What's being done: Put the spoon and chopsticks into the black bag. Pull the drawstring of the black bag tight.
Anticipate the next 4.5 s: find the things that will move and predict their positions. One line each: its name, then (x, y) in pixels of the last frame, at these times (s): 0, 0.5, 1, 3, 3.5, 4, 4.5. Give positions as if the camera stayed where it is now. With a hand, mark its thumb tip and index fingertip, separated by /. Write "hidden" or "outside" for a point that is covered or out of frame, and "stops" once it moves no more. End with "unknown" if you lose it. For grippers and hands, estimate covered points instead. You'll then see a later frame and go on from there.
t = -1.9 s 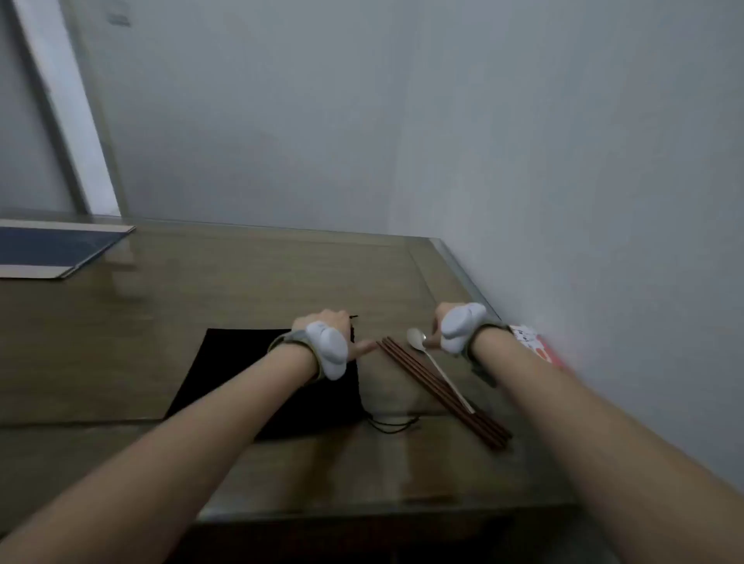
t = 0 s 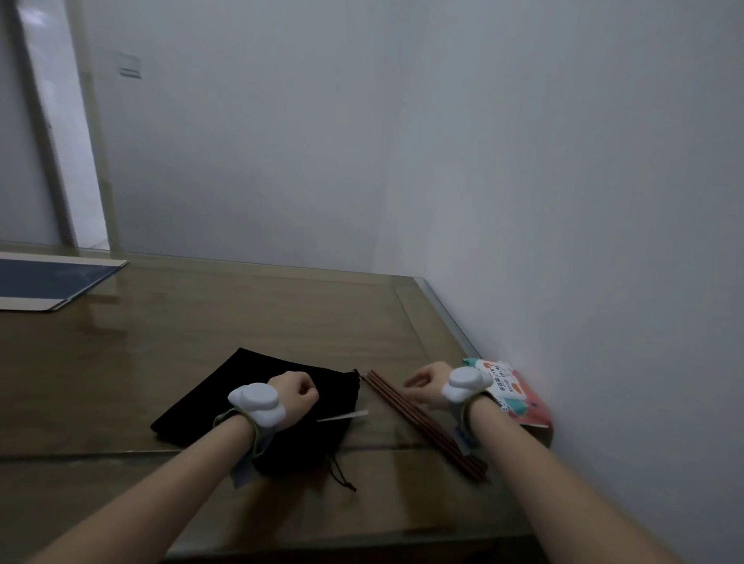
black drawstring bag: (262, 407) (258, 408) (259, 407) (252, 417) (304, 380) (364, 356) (364, 387)
bunch of brown chopsticks: (425, 423) (431, 411) (436, 399) (355, 426) hidden hidden hidden
left hand: (315, 387)/(315, 395) (312, 397)/(307, 407) (305, 390)/(300, 402) (318, 466)/(322, 443) (325, 320)/(339, 324) (321, 277)/(342, 269) (312, 298)/(325, 288)

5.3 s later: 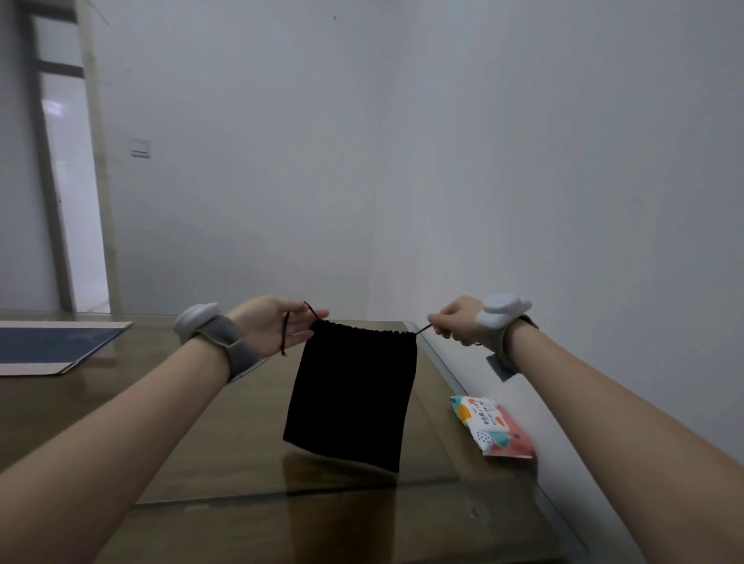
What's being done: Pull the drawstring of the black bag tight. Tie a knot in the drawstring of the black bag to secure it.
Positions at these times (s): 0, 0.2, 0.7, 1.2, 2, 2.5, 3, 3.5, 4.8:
black drawstring bag: (352, 395) (359, 389) (362, 421) (364, 409) (379, 426) (381, 433) (355, 433) (394, 411) (370, 408)
left hand: (305, 308)/(312, 310) (314, 297)/(314, 304) (295, 302)/(294, 305) (307, 287)/(308, 295) (376, 321)/(385, 304) (399, 332)/(394, 328) (386, 328)/(376, 331) (337, 271)/(339, 280) (355, 299)/(344, 313)
right hand: (429, 318)/(440, 335) (410, 295)/(420, 313) (445, 299)/(452, 309) (448, 282)/(447, 301) (386, 284)/(380, 301) (378, 285)/(373, 302) (388, 283)/(387, 301) (415, 299)/(413, 303) (418, 304)/(425, 307)

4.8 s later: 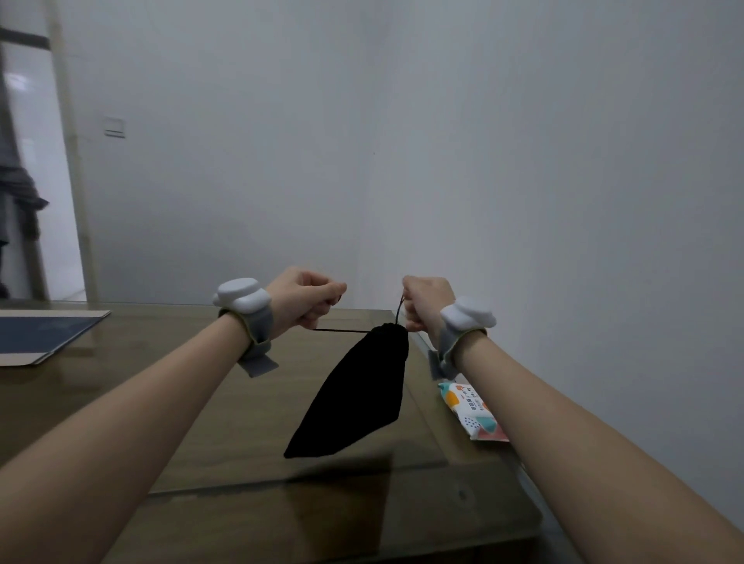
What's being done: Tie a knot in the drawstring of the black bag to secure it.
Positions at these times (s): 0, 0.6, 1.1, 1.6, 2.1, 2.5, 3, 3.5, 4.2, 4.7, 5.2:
black drawstring bag: (360, 395) (354, 431) (350, 429) (352, 429) (356, 426) (357, 428) (360, 432) (356, 425) (352, 414) stops
left hand: (345, 286)/(334, 301) (347, 241)/(347, 259) (349, 309)/(353, 289) (354, 320)/(358, 319) (347, 363)/(347, 368) (350, 323)/(349, 339) (365, 313)/(361, 314) (366, 309)/(366, 310) (362, 299)/(358, 315) (343, 299)/(345, 311) (366, 308)/(375, 323)
right hand: (408, 291)/(415, 295) (354, 330)/(375, 345) (367, 313)/(360, 336) (376, 311)/(366, 327) (372, 316)/(370, 319) (369, 320)/(360, 323) (382, 327)/(366, 318) (384, 321)/(365, 315) (405, 321)/(394, 322) (406, 316)/(396, 316) (373, 300)/(364, 297)

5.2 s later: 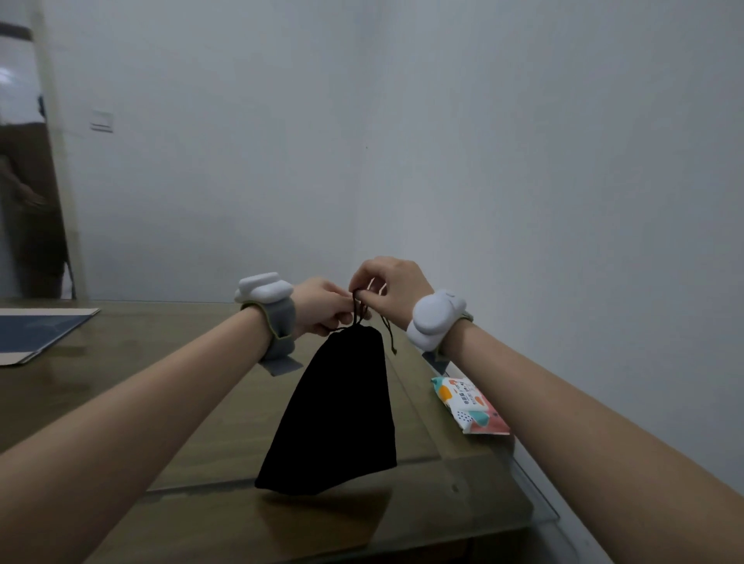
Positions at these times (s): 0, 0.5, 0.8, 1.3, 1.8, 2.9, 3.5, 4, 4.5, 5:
black drawstring bag: (339, 413) (341, 415) (337, 413) (335, 415) (325, 418) (327, 416) (328, 419) (338, 415) (350, 407) (359, 407)
left hand: (358, 303)/(366, 318) (364, 303)/(368, 326) (353, 300)/(353, 315) (343, 300)/(350, 315) (349, 303)/(358, 312) (337, 323)/(355, 315) (352, 325)/(357, 316) (348, 310)/(348, 310) (338, 314)/(338, 315) (370, 307)/(356, 324)
right hand: (364, 294)/(355, 291) (357, 291)/(355, 296) (358, 319)/(357, 317) (372, 315)/(372, 317) (353, 340)/(353, 344) (356, 292)/(350, 296) (357, 292)/(352, 296) (361, 295)/(365, 302) (392, 301)/(393, 310) (373, 288)/(375, 295)

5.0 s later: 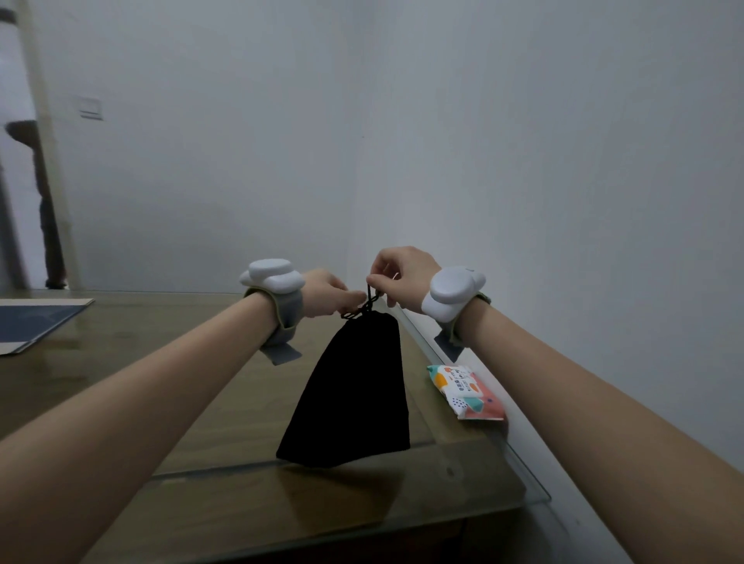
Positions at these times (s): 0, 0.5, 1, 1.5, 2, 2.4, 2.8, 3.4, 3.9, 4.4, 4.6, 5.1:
black drawstring bag: (356, 392) (352, 389) (352, 394) (345, 394) (348, 397) (347, 399) (348, 397) (353, 403) (321, 399) (303, 443) (301, 447) (304, 450)
left hand: (366, 294)/(353, 311) (354, 288)/(350, 299) (358, 301)/(353, 307) (354, 281)/(354, 294) (353, 302)/(348, 313) (346, 303)/(342, 313) (346, 288)/(347, 296) (330, 300)/(334, 309) (304, 381)/(297, 365) (302, 403)/(301, 379) (320, 438)/(322, 399) (308, 467)/(323, 417)
right hand: (370, 275)/(372, 281) (384, 284)/(385, 294) (395, 293)/(395, 303) (370, 283)/(374, 287) (376, 293)/(382, 300) (378, 285)/(387, 294) (365, 290)/(355, 282) (362, 314)/(356, 305) (375, 316)/(377, 326) (368, 405)/(373, 411) (376, 403)/(382, 399) (367, 434)/(354, 420)

